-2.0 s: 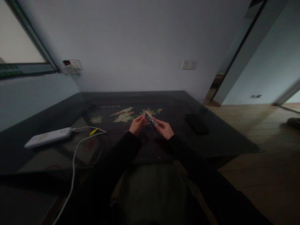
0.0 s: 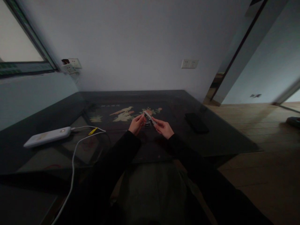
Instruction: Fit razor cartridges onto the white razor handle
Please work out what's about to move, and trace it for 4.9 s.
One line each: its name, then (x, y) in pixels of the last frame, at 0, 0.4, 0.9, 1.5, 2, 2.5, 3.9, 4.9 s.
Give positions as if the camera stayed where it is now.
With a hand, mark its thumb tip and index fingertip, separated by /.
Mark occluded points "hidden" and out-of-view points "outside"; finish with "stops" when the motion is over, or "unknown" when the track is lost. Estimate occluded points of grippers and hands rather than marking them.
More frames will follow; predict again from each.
white razor handle: (150, 117) (154, 112) (157, 121) (156, 120) (156, 120) (156, 120) (161, 126) (154, 114)
small razor cartridge: (144, 114) (145, 114) (148, 117) (152, 121) (152, 121) (153, 123) (164, 113) (169, 110)
left hand: (145, 116)/(146, 117) (145, 115)/(146, 114) (149, 119)/(148, 116) (153, 126)/(151, 120) (152, 124)/(151, 119) (153, 125)/(153, 123) (156, 121)/(156, 122) (154, 119)/(154, 119)
right hand: (153, 125)/(151, 118) (157, 120)/(155, 113) (159, 123)/(158, 122) (153, 118)/(153, 125) (152, 120)/(154, 125) (153, 122)/(154, 127) (167, 112)/(162, 115) (172, 109)/(166, 111)

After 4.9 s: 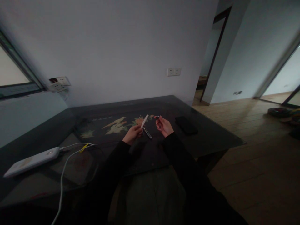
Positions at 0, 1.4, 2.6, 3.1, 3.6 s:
right hand: (159, 116)/(155, 119) (152, 119)/(151, 123) stops

